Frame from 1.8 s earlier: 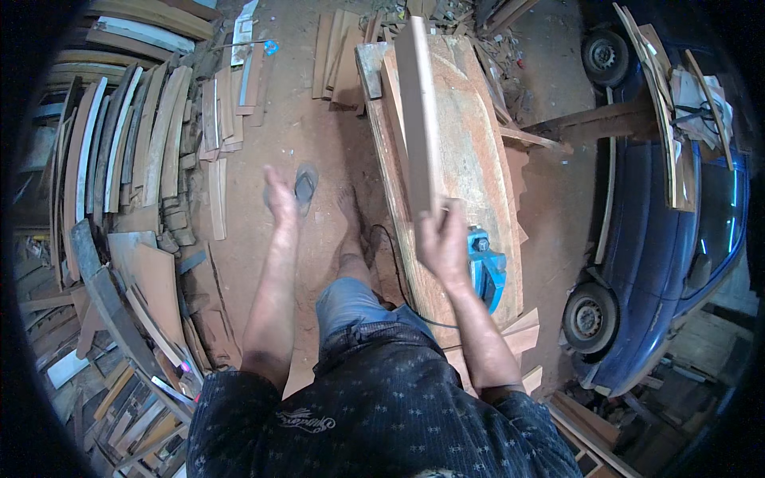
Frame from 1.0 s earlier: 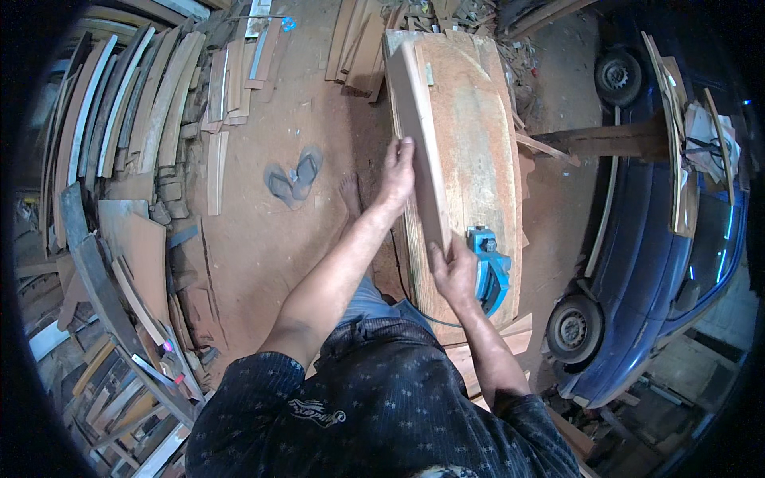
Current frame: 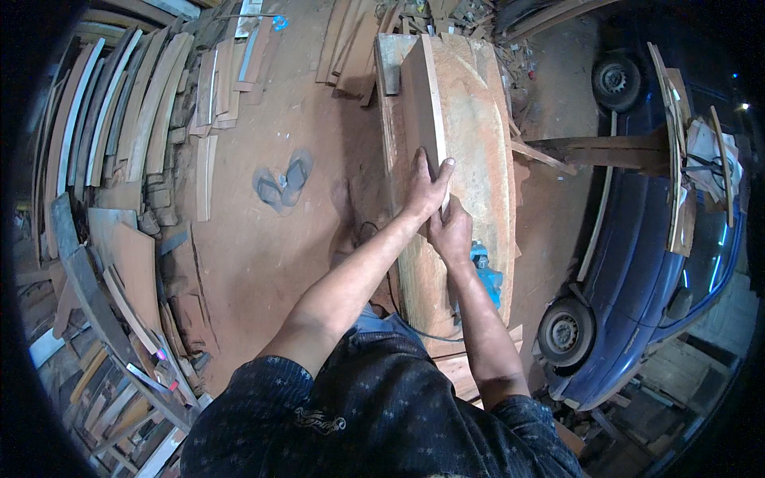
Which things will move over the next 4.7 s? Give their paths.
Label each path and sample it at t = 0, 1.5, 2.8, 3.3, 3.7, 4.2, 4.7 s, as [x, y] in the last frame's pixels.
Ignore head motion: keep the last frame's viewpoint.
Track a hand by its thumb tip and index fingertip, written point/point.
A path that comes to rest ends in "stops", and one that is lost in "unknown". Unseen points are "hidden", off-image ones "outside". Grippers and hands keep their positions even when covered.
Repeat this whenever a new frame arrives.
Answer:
light wooden plank: [430, 122] [432, 140] [432, 144] [436, 145] [450, 206] stops
left hand: [451, 161]/[420, 149] [451, 170]/[419, 160] [403, 222]/[390, 208] [279, 293]/[267, 286] [291, 303]/[280, 292] [338, 271]/[335, 256] [355, 258]/[354, 246]
right hand: [434, 210]/[443, 201] [425, 238]/[437, 232] [427, 239]/[433, 237] [423, 238]/[431, 236] [396, 258]/[417, 253] [354, 264]/[360, 259] [364, 229]/[370, 226]

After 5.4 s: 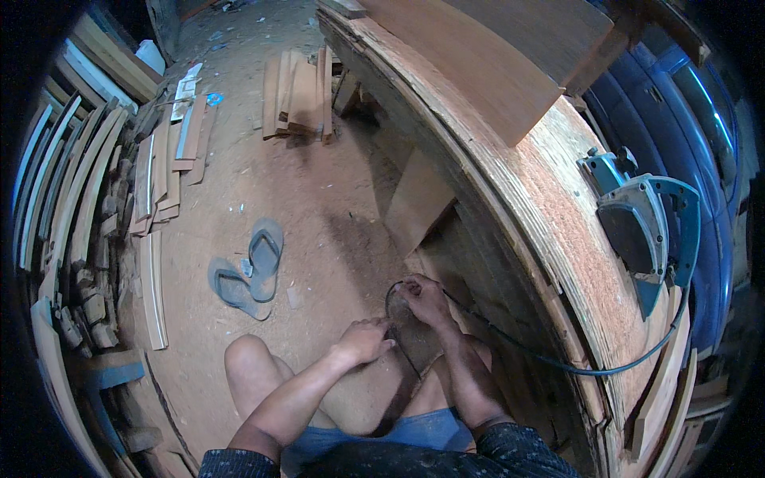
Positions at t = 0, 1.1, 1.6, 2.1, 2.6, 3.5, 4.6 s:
light wooden plank: [544, 30] [544, 30] [544, 30] [544, 30] [544, 30] [544, 30] [425, 5]
left hand: [392, 343]/[386, 321] [395, 344]/[386, 325] [396, 355]/[385, 339] [325, 463]/[321, 445] [105, 348]/[112, 314] [360, 237]/[308, 238] [439, 20]/[381, 21]
right hand: [397, 290]/[404, 283] [398, 292]/[401, 286] [391, 304]/[396, 301] [433, 468]/[439, 461] [557, 381]/[546, 379] unknown

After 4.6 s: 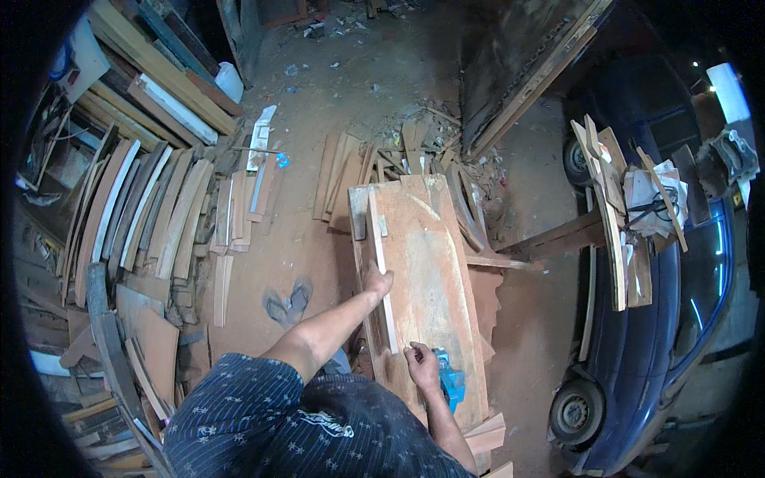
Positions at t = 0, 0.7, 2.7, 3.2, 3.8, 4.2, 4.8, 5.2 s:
light wooden plank: [382, 269] [358, 277] [363, 311] [370, 406] [347, 461] [326, 476] [319, 384] [347, 336]
light wooden plank: hidden [379, 266] [376, 289] [376, 289] [376, 289] [376, 289] [376, 289] [377, 274]
left hand: [391, 271]/[369, 255] [363, 278]/[352, 264] [346, 286]/[366, 294] [346, 375]/[384, 367] [325, 433]/[351, 426] [333, 471]/[335, 454] [330, 390]/[319, 364] [352, 338]/[343, 313]
right hand: [407, 350]/[412, 345] [383, 325]/[388, 317] [385, 388]/[403, 364] [367, 463]/[391, 434] outside/[368, 471] outside [373, 405]/[384, 393] [378, 324]/[397, 313]

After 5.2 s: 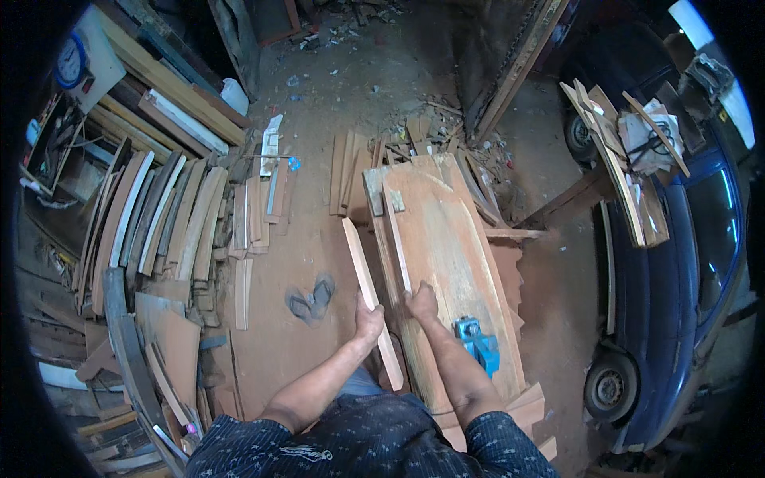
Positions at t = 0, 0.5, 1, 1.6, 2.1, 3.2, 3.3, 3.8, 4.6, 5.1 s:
light wooden plank: [372, 305] [385, 284] [399, 250] stops
light wooden plank: [396, 241] [418, 255] [436, 267] [399, 226] [397, 222] [401, 235] [401, 236] [400, 236] [407, 245] [407, 245]
left hand: [377, 307]/[366, 283] [393, 285]/[380, 266] [406, 253]/[388, 236] [404, 246]/[397, 246] [409, 239]/[399, 242] [420, 265]/[406, 267] [421, 269]/[405, 269] [422, 272]/[405, 272] [371, 324]/[361, 318] [323, 409]/[311, 401]
right hand: [403, 293]/[420, 282] [427, 320]/[431, 314] [441, 332]/[445, 330] [417, 288]/[420, 280] [413, 282]/[419, 280] [419, 320]/[427, 314] [420, 320]/[427, 314] [419, 320]/[426, 315] [416, 334]/[430, 328] [417, 335]/[430, 328]

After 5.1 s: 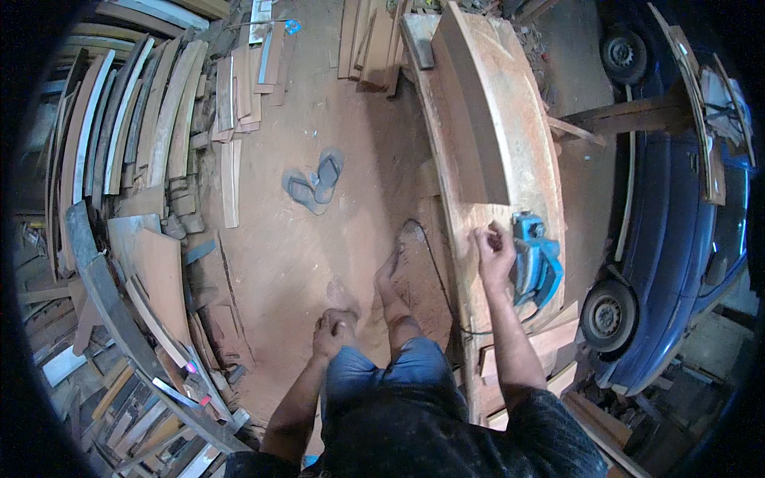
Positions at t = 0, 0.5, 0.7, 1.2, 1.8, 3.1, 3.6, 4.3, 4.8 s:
left hand: [344, 325]/[326, 314] [347, 357]/[328, 342] [350, 358]/[336, 351] [351, 362]/[338, 353] [356, 365]/[344, 359] [360, 364]/[343, 354] [357, 359]/[346, 352] [311, 304]/[307, 301] [470, 154]/[431, 143]
right hand: [479, 232]/[493, 224] [490, 206]/[505, 201] [496, 198]/[503, 200] [503, 194]/[509, 196] [508, 197]/[510, 197] [510, 192]/[513, 192] [479, 273]/[484, 268] [598, 220]/[612, 193] [568, 110]/[564, 82]

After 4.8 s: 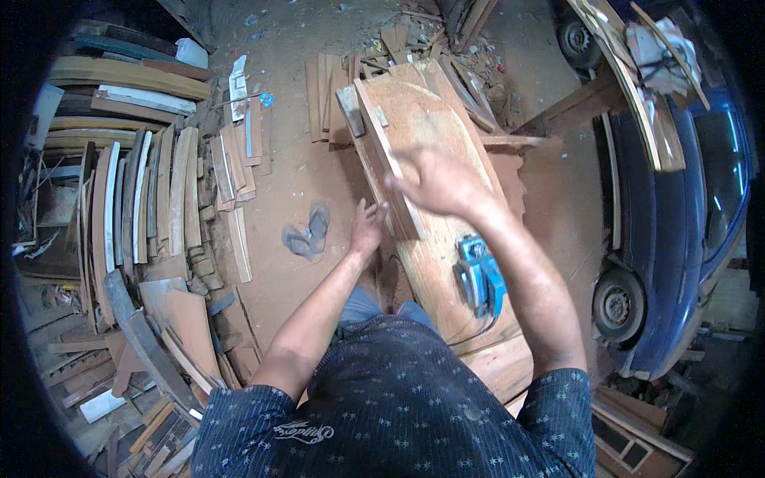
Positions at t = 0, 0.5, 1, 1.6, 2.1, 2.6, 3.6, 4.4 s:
light wooden plank: [382, 173] [382, 173] [384, 155] [449, 180] [457, 208] [458, 221] [515, 400] [545, 460]
light wooden plank: [390, 158] [378, 155] [356, 174] [389, 178] stops
left hand: [389, 205]/[366, 200] [395, 180]/[383, 168] [372, 192]/[359, 178] [402, 195]/[384, 181] [398, 186]/[377, 173] [468, 251]/[442, 230] [448, 344]/[445, 322] [366, 327]/[354, 314]
right hand: [399, 173]/[402, 147] [413, 166]/[416, 161] [404, 209]/[409, 200] [458, 248]/[464, 243] [465, 272]/[470, 265] [459, 297]/[467, 287] [482, 422]/[495, 406] [502, 463]/[518, 469]

